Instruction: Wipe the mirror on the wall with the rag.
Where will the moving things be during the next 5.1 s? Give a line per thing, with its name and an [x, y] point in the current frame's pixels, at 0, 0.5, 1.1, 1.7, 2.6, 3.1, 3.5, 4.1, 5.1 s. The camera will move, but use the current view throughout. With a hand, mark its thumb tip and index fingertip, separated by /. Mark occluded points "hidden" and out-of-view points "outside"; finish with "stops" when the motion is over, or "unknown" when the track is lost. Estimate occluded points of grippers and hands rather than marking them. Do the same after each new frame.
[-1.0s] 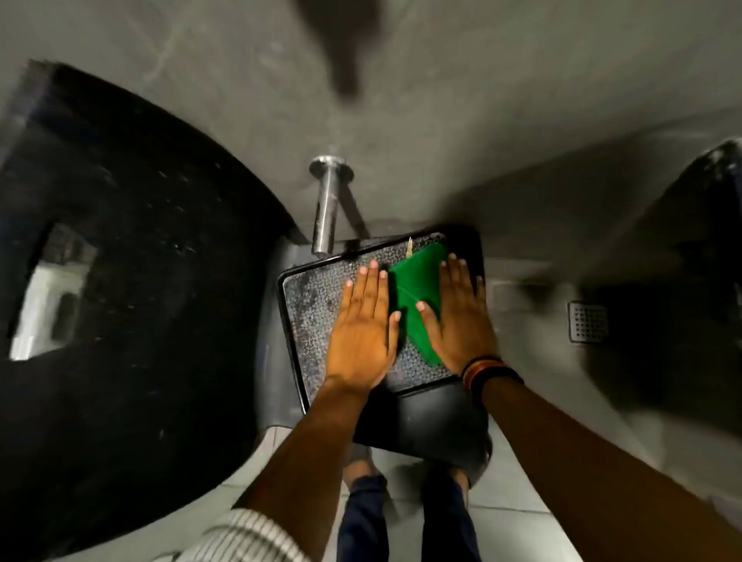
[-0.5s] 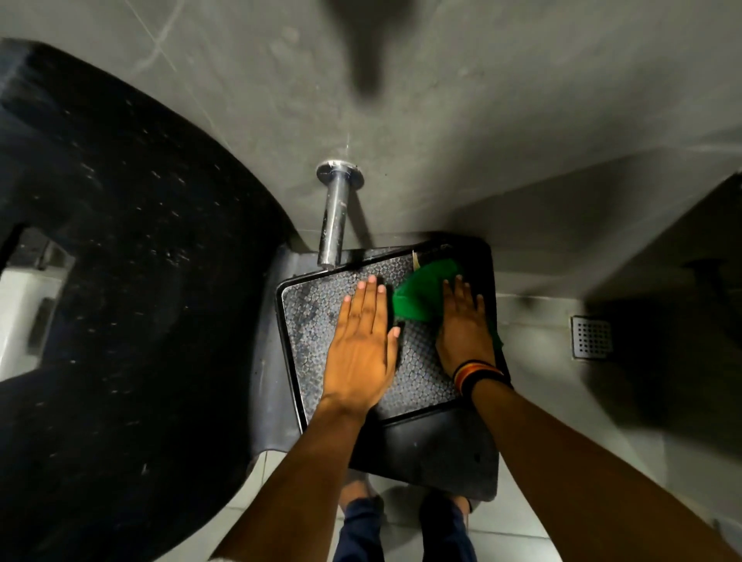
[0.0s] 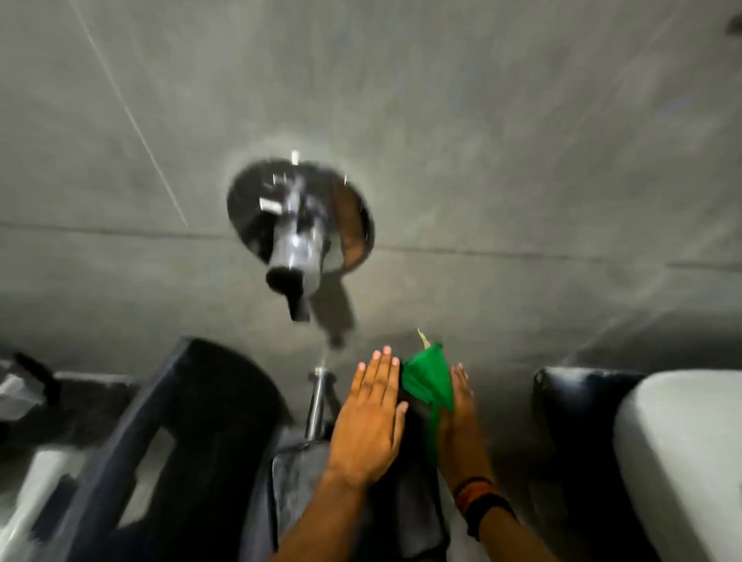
green rag: [430, 380] hidden hidden outside hidden hidden hidden outside hidden

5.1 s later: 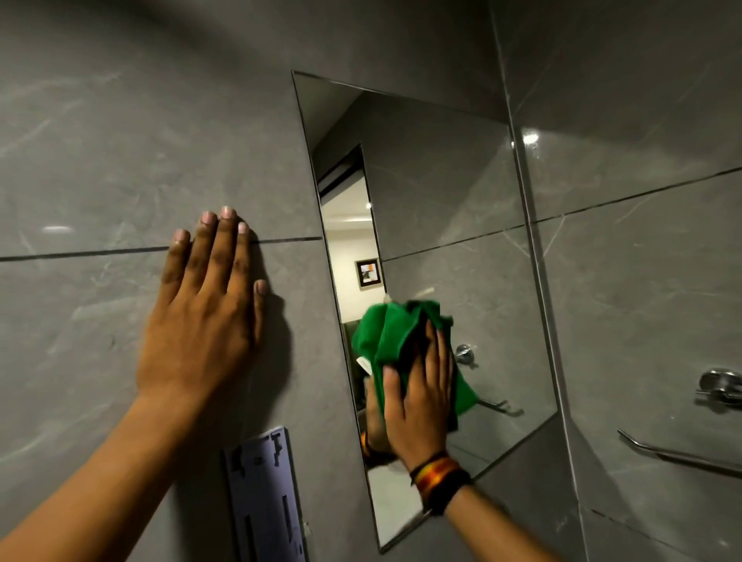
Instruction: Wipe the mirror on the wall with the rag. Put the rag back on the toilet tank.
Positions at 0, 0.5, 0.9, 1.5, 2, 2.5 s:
green rag: [408, 350] [377, 182] [332, 192] [199, 325] outside outside
left hand: [260, 283]/[233, 220] [257, 281]/[232, 222] [216, 290]/[176, 224] [58, 448]/outside outside outside
right hand: [391, 365]/[415, 328] [384, 197]/[378, 156] [344, 228]/[325, 148] [225, 379]/[215, 272] outside outside

